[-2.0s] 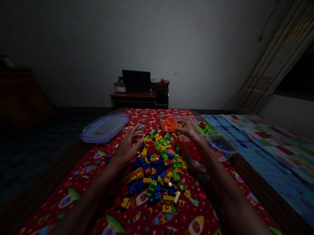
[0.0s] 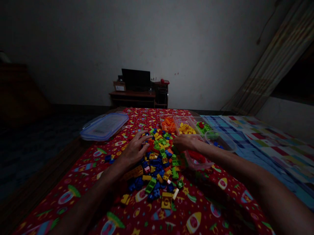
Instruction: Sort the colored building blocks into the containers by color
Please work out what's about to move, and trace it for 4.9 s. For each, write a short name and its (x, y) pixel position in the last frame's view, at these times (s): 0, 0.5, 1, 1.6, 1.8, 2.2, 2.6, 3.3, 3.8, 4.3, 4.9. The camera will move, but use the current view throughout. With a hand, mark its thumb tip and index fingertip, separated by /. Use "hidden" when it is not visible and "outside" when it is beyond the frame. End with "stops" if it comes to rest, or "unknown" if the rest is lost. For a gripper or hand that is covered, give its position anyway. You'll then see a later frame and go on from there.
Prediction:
long yellow block: (134, 173) (134, 173) (134, 173) (134, 173) (134, 173) (134, 173) (134, 173) (134, 173) (134, 173) (134, 173) (152, 161)
orange block: hidden hidden hidden (186, 122) hidden hidden hidden (167, 112) hidden hidden hidden
left hand: (149, 143)/(153, 138) (150, 144)/(153, 139) (151, 145)/(155, 140) (150, 145)/(154, 140) (149, 144)/(153, 140) (149, 145)/(154, 141) (149, 146)/(154, 142) (145, 143)/(150, 138) (133, 145)/(135, 137) (125, 204)/(117, 171) (157, 162)/(155, 145)
right hand: (173, 143)/(173, 145) (180, 155)/(180, 156) (188, 156)/(187, 160) (189, 119)/(186, 119) (187, 117)/(186, 117) (185, 121)/(183, 122) (177, 125)/(176, 123) (168, 108)/(171, 114) (187, 159)/(183, 160) (182, 211)/(178, 183) (166, 172)/(159, 157)

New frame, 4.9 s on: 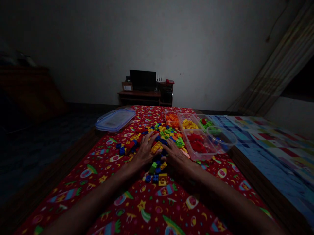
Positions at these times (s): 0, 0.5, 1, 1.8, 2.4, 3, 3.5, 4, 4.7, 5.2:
long yellow block: (156, 148) (154, 143) (154, 143) (154, 139) (162, 143) (192, 117) hidden hidden hidden hidden
long orange block: hidden (184, 154) hidden hidden hidden (194, 124) (177, 113) hidden hidden hidden
pile of mixed colored blocks: (157, 145) (158, 148) (157, 144) (154, 151) stops
left hand: (161, 150)/(159, 135) (148, 163)/(151, 144) (170, 169)/(175, 167) (155, 141)/(154, 142) (161, 147)/(162, 135) (151, 135)/(153, 132) (145, 132)/(148, 131) (137, 132)/(138, 131) (151, 145)/(154, 140) (144, 138)/(147, 134)
right hand: (168, 159)/(163, 145) (199, 172)/(192, 161) (180, 167)/(174, 154) (179, 153)/(174, 153) (164, 146)/(166, 145) (190, 116)/(194, 123) (181, 108)/(181, 112) (164, 122)/(163, 125) (169, 143)/(162, 142) (169, 139)/(166, 141)

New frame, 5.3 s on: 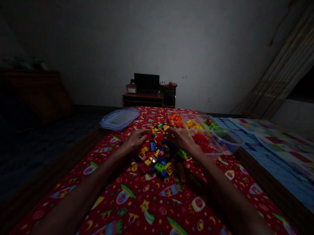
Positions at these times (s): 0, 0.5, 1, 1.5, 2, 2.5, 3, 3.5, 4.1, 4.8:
handful of red blocks: hidden (163, 139) (163, 142) (155, 144) hidden hidden hidden hidden hidden (194, 120)
left hand: (149, 136)/(152, 133) (150, 139)/(153, 135) (142, 149)/(144, 143) (148, 143)/(146, 143) (148, 139)/(146, 140) (136, 154)/(130, 152) (135, 142)/(129, 144) unknown
right hand: (169, 136)/(165, 134) (162, 142)/(159, 140) (162, 141)/(158, 141) (154, 147)/(153, 144) (159, 143)/(159, 142) (162, 139)/(163, 142) (161, 142)/(160, 145) (160, 143)/(160, 146) (166, 123)/(157, 130) (186, 120)/(188, 127)

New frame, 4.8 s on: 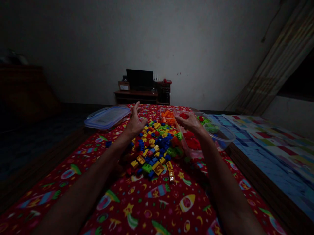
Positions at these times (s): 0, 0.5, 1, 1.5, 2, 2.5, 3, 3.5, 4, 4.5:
handful of red blocks: (184, 117) (193, 138) hidden hidden hidden hidden hidden hidden hidden hidden
left hand: (146, 119)/(141, 102) (133, 121)/(135, 117) (144, 140)/(146, 134) (140, 141)/(143, 141) (143, 140)/(147, 137) (145, 141)/(149, 139) (143, 135)/(145, 133) (142, 145)/(146, 143) (145, 151)/(149, 146) (142, 140)/(143, 138)
right hand: (176, 117)/(178, 124) (189, 122)/(191, 123) (156, 144)/(153, 137) (164, 138)/(157, 136) (165, 139)/(160, 136) (158, 144)/(157, 142) (156, 137)/(156, 138) (147, 146)/(141, 141) (153, 150)/(153, 153) (145, 160)/(145, 156)

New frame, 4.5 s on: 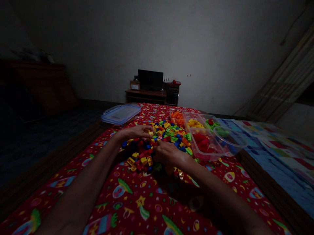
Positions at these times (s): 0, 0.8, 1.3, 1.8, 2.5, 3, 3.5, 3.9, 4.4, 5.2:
handful of yellow blocks: hidden (160, 133) (165, 133) (167, 131) (173, 130) (196, 116) (195, 124) hidden hidden hidden
left hand: (154, 137)/(155, 136) (160, 136)/(162, 134) (167, 122)/(173, 131) (167, 118)/(172, 123) (168, 119)/(163, 116) (149, 113)/(147, 109) (143, 115)/(142, 112) (142, 118)/(143, 117) (136, 140)/(137, 136) (151, 144)/(155, 139)
right hand: (156, 157)/(155, 153) (162, 137)/(161, 136) (159, 134)/(161, 132) (158, 135)/(163, 129) (168, 129)/(170, 125) (190, 113)/(194, 113) (186, 113)/(188, 112) (160, 145)/(157, 143) (146, 170)/(141, 166) (168, 143)/(163, 144)

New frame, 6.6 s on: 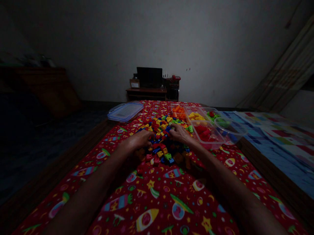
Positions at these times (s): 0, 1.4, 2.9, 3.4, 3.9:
handful of blue blocks: (168, 130) (185, 126) (168, 130) (176, 125) (229, 136)
left hand: (150, 144)/(155, 141) (164, 136)/(164, 136) (169, 136)/(167, 122) (171, 136)/(168, 118) (166, 130)/(169, 122)
right hand: (171, 131)/(167, 131) (183, 130)/(181, 126) (166, 126)/(165, 127) (171, 125)/(170, 124) (221, 117)/(222, 116)

